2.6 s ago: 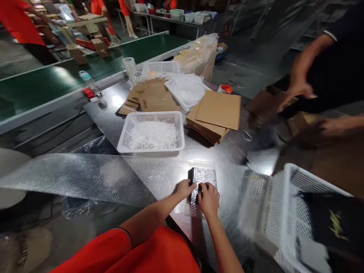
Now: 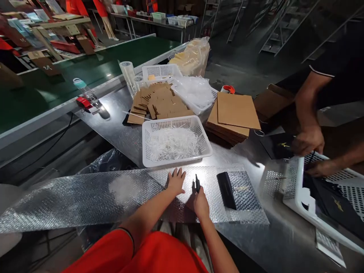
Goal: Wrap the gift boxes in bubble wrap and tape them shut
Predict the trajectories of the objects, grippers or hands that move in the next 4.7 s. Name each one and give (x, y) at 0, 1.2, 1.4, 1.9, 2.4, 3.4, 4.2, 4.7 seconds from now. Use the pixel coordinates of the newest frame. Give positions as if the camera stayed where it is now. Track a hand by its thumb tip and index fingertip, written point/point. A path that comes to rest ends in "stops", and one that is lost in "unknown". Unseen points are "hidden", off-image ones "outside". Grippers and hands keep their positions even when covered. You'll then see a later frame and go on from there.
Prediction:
black gift box with gold logo: (237, 190) (237, 190) (237, 190) (237, 190) (237, 190) (237, 190) (230, 186) (221, 183)
long bubble wrap strip: (131, 197) (134, 197) (132, 198) (108, 199) (103, 200) (82, 207) stops
black utility knife: (197, 186) (260, 231) (275, 242) (294, 257) stops
left hand: (184, 193)/(186, 172) (181, 193)/(183, 173) (176, 193)/(178, 177) (160, 193)/(167, 178) (153, 210)/(153, 197) (199, 188)/(199, 190) (236, 191)/(238, 192) (227, 198)/(227, 191)

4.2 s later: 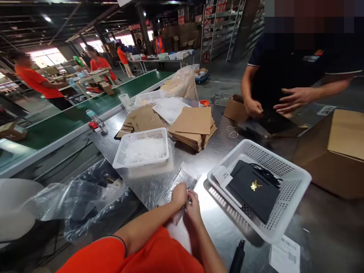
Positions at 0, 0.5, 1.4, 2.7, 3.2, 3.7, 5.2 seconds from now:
black gift box with gold logo: (183, 186) (177, 183) (174, 193) (179, 183) (188, 174) (189, 171) (217, 141)
yellow tape dispenser: hidden hidden (205, 266) (170, 208) (179, 191) (181, 188) outside
white plastic basket with black gift bags: (259, 187) (259, 187) (259, 187) (259, 187) (259, 187) (259, 187) (254, 194)
left hand: (182, 188)/(186, 190) (175, 195)/(180, 190) (163, 207)/(174, 199) (172, 180)/(180, 173) (184, 180)/(187, 168) (183, 177)/(184, 170) (214, 154)/(210, 139)
right hand: (184, 200)/(183, 194) (180, 201)/(185, 195) outside (171, 209)/(166, 218) (185, 183)/(184, 190) (189, 181)/(189, 185) (263, 227)/(263, 231)

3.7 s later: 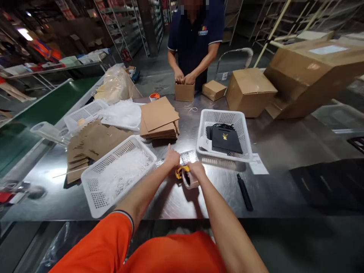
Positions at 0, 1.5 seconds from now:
black gift box with gold logo: (182, 159) (192, 120)
yellow tape dispenser: (187, 176) (279, 173)
white plastic basket with black gift bags: (224, 136) (226, 144)
left hand: (181, 167)/(178, 161) (195, 131)/(185, 122)
right hand: (189, 165)/(191, 168) (245, 158)/(245, 161)

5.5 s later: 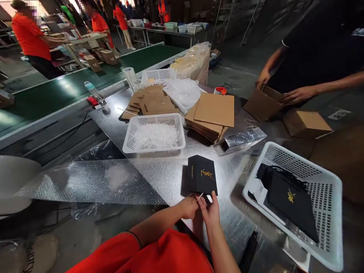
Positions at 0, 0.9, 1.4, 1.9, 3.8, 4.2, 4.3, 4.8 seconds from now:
black gift box with gold logo: (202, 176) (202, 176) (173, 176) (173, 178) hidden (184, 183) (184, 183) (182, 179)
long bubble wrap strip: (114, 180) (107, 176) (116, 180) (111, 178) (113, 177) (125, 182) (127, 183) (121, 186)
left hand: (198, 213)/(204, 209) (163, 188)/(169, 177) (154, 180)/(162, 172) (162, 172)/(163, 169) unknown
right hand: (212, 191)/(210, 193) (206, 191)/(210, 200) (175, 186)/(183, 192) (190, 186)/(196, 188) (207, 180)/(211, 183) unknown

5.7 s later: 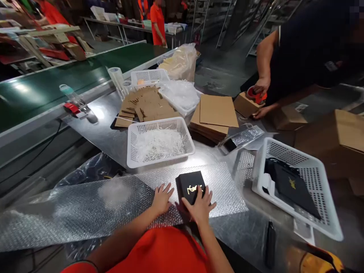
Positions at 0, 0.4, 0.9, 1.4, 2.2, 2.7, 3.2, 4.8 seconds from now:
black gift box with gold logo: (192, 187) (191, 192) (192, 190) (193, 189) (212, 185) (215, 183) stops
long bubble wrap strip: (119, 203) (122, 201) (105, 205) (112, 204) (119, 204) (119, 198) (119, 198) (100, 202)
black utility knife: (270, 244) (270, 244) (270, 244) (270, 244) (270, 244) (275, 244) (258, 242) hidden
left hand: (169, 203)/(174, 189) (188, 194)/(182, 188) (188, 192)/(180, 192) (186, 189)/(180, 193) (211, 184)/(201, 187) (215, 183)/(205, 187) (188, 190)/(187, 181) (167, 193)/(170, 174)
right hand: (188, 196)/(200, 186) (233, 190)/(235, 189) (193, 198)/(188, 196) (180, 206)/(181, 193) (221, 188)/(223, 187) (270, 249)/(274, 253) (242, 247)/(241, 240) unknown

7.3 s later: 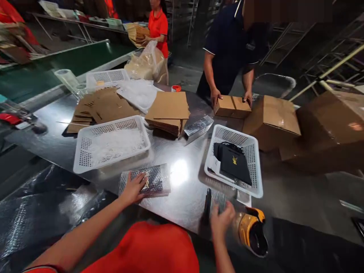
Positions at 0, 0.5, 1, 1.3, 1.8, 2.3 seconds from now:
yellow tape dispenser: (252, 231) (198, 205) (139, 178) (137, 180) (142, 193) (147, 206)
left hand: (143, 192)/(150, 179) (146, 193)/(150, 179) (143, 190)/(149, 183) (141, 189)/(146, 170) (144, 196)/(151, 169) (147, 197)/(155, 168)

